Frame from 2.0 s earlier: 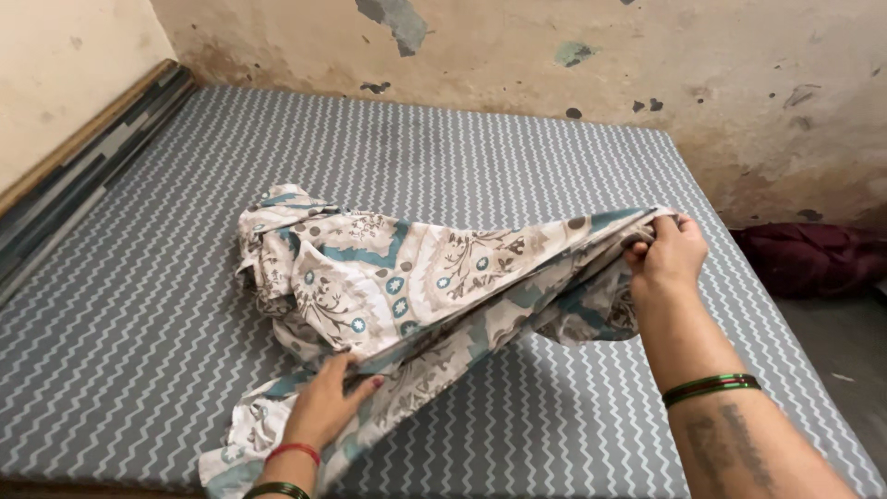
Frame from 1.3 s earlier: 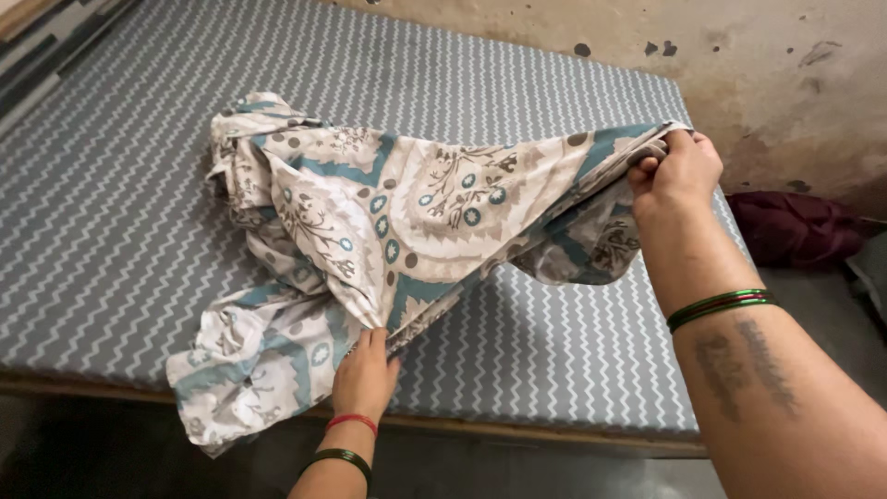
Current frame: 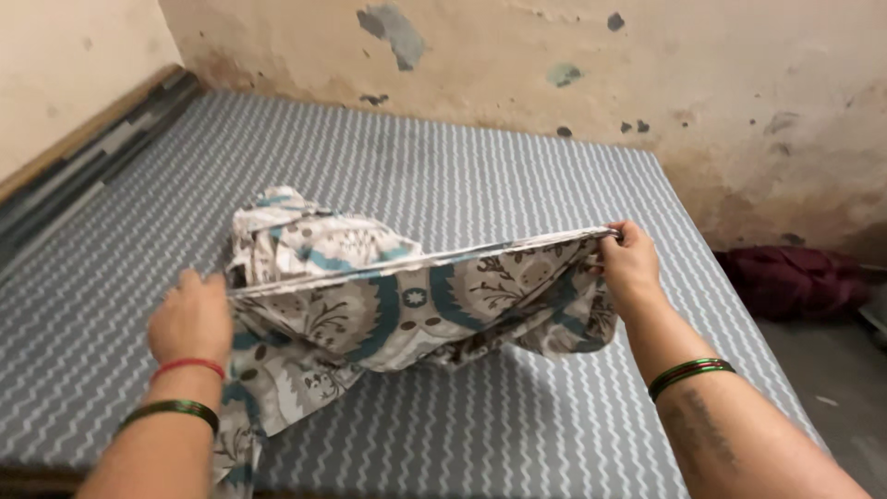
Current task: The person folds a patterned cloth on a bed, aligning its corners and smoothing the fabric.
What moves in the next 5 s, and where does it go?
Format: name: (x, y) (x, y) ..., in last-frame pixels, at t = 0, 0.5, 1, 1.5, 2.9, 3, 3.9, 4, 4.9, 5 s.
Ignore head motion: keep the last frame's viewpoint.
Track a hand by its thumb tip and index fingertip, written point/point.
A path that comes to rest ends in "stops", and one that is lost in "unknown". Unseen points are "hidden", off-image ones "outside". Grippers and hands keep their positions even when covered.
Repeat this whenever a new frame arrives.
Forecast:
white and teal patterned cloth: (388, 298) (395, 267) (296, 113) (329, 194) (313, 238) (295, 256) (277, 156) (249, 168) (231, 176) (256, 183)
left hand: (212, 292)/(213, 292) (195, 128)/(227, 129) outside (61, 37)/(53, 44) (16, 121)/(5, 99) (75, 93)/(82, 89) outside outside outside outside
right hand: (604, 231)/(602, 228) (593, 150)/(591, 156) (658, 20)/(652, 17) (578, 55)/(578, 42) (612, 199)/(612, 198) (596, 140)/(590, 138) (361, 237)/(359, 248) (396, 226)/(401, 199) (464, 185)/(432, 204) (488, 155)/(454, 167)

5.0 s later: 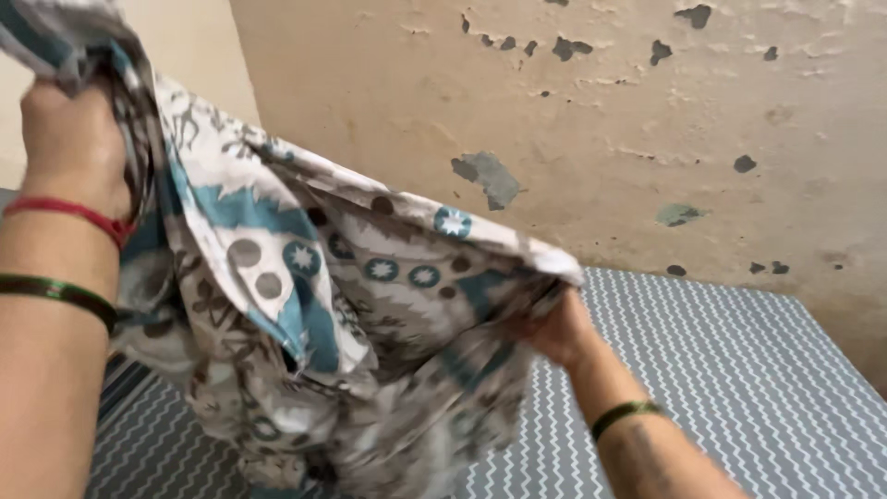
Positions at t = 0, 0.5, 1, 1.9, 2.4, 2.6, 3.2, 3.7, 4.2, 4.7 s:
white and teal patterned cloth: (333, 305) (351, 320) (396, 373) (400, 362) (400, 356) (395, 362) (442, 316) (443, 338) (433, 355) (437, 369)
left hand: (106, 71)/(110, 53) (185, 215)/(167, 210) (258, 241)/(243, 240) (405, 348)/(399, 339) (409, 359)/(404, 351) (381, 349)/(369, 353) (324, 317)/(314, 322) (441, 327)/(446, 319) (500, 404)/(510, 395) (385, 323)/(387, 315)
right hand: (560, 271)/(525, 279) (627, 186)/(632, 189) (564, 306)/(576, 268) (567, 415)/(565, 427) (503, 389)/(498, 390) (519, 350)/(516, 347) (613, 228)/(611, 214) (494, 294)/(493, 280) (512, 367)/(523, 304) (684, 369)/(665, 364)

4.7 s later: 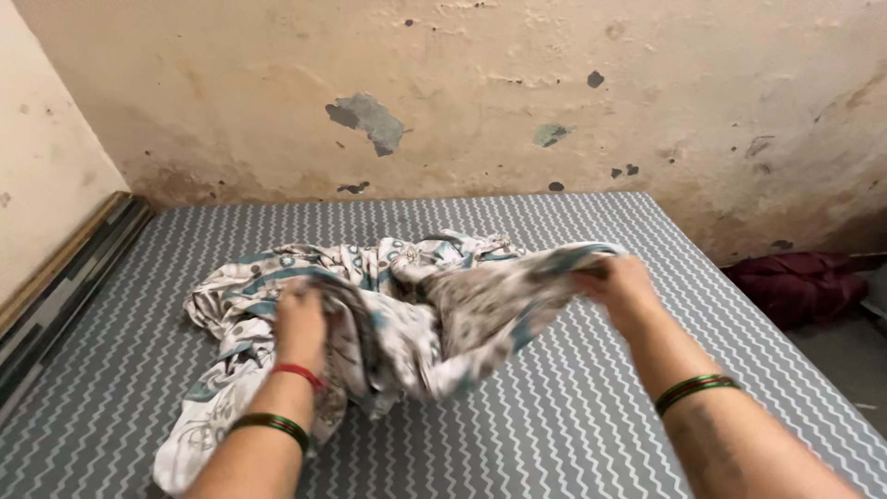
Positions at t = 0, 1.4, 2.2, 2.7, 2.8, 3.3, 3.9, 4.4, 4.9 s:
white and teal patterned cloth: (381, 319) (372, 329) (374, 332) (377, 334) (376, 337) (370, 347) (360, 334) (367, 335) (361, 330)
left hand: (312, 288)/(311, 280) (495, 397)/(498, 350) (464, 381)/(465, 360) (465, 384)/(456, 374) (464, 379)/(458, 365) (448, 418)/(448, 397) (468, 421)/(455, 424) (477, 373)/(475, 363) (421, 306)/(426, 306)
right hand: (599, 258)/(584, 258) (504, 394)/(484, 375) (604, 288)/(598, 285) (505, 366)/(507, 325) (471, 401)/(463, 353) (501, 363)/(490, 356) (510, 366)/(497, 360) (505, 370)/(493, 362) (540, 357)/(528, 346)

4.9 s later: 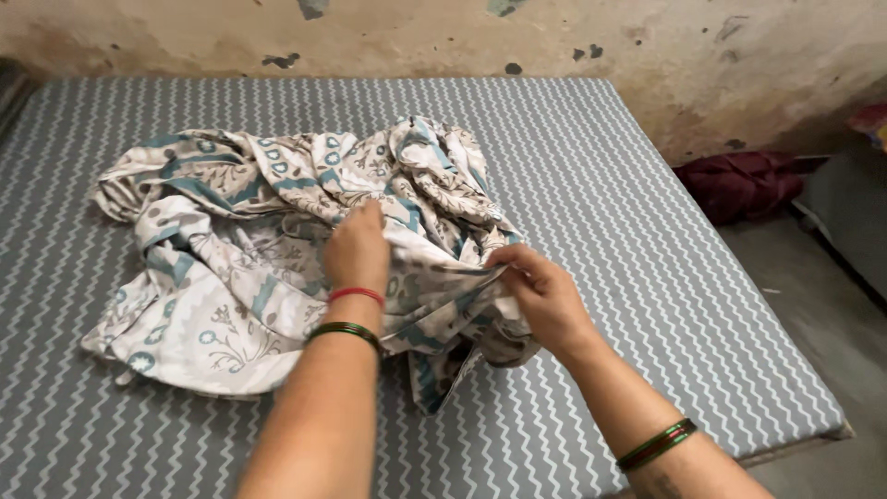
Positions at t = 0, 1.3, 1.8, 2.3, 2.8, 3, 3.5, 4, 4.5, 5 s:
white and teal patterned cloth: (305, 249) (319, 263) (302, 255) (390, 279) (390, 268) (383, 282) (353, 266) (345, 268) (363, 275) (356, 291)
left hand: (374, 222)/(380, 223) (474, 237)/(470, 239) (398, 183)/(400, 182) (278, 145)/(280, 147) (265, 88)/(241, 97) (276, 254)/(274, 241) (520, 343)/(519, 338) (486, 287)/(460, 276) (472, 336)/(472, 313) (462, 326)/(447, 295)
right hand: (504, 276)/(492, 266) (551, 263)/(543, 254) (566, 249)/(558, 240) (741, 272)/(740, 267) (666, 264)/(664, 257) (636, 241)/(633, 232) (561, 221)/(558, 208) (532, 236)/(530, 219) (576, 235)/(570, 222) (575, 246)/(572, 231)

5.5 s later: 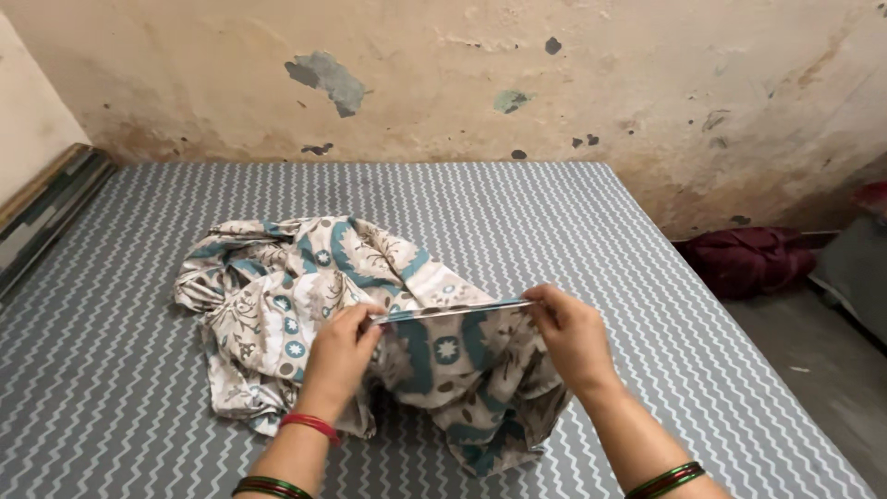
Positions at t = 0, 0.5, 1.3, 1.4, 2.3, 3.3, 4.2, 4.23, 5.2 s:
white and teal patterned cloth: (367, 333) (371, 331) (372, 338) (376, 336) (304, 337) (319, 342) (322, 338) (322, 338) (314, 344)
left hand: (378, 328)/(380, 312) (284, 342)/(283, 330) outside outside (375, 356)/(365, 343) (314, 383)/(329, 367) (322, 392)/(332, 387) (324, 392)/(335, 385) (343, 398)/(343, 389)
right hand: (531, 306)/(528, 296) (487, 328)/(487, 322) (687, 200)/(693, 183) (681, 190)/(679, 168) (400, 345)/(393, 327) (428, 340)/(432, 328) (458, 328)/(462, 322) (458, 327)/(462, 322) (466, 315)/(471, 311)

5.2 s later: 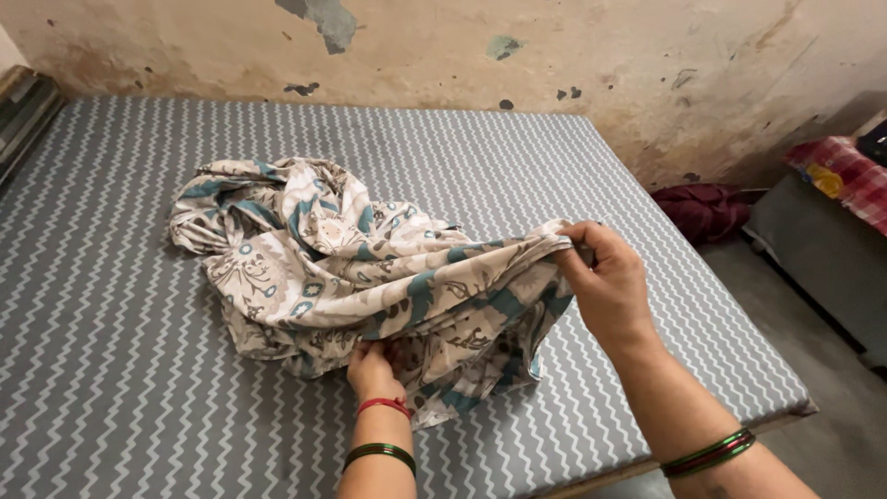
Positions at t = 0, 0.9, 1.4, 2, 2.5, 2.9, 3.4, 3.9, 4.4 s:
white and teal patterned cloth: (367, 284) (368, 287) (348, 307) (264, 352) (252, 359) (268, 343) (285, 348) (305, 312) (310, 343)
left hand: (379, 341)/(378, 333) (225, 271)/(230, 274) (110, 402)/(120, 394) (286, 382)/(273, 370) (263, 421)/(300, 387) (189, 429)/(201, 413) (147, 455)/(161, 437) (214, 495)/(209, 491) outside
right hand: (557, 244)/(558, 241) (548, 251)/(556, 247) (444, 367)/(454, 366) (282, 407)/(280, 369) (284, 390)/(295, 372) (299, 415)/(305, 397) (361, 422)/(375, 408) (424, 373)/(439, 368) (264, 460)/(262, 463)

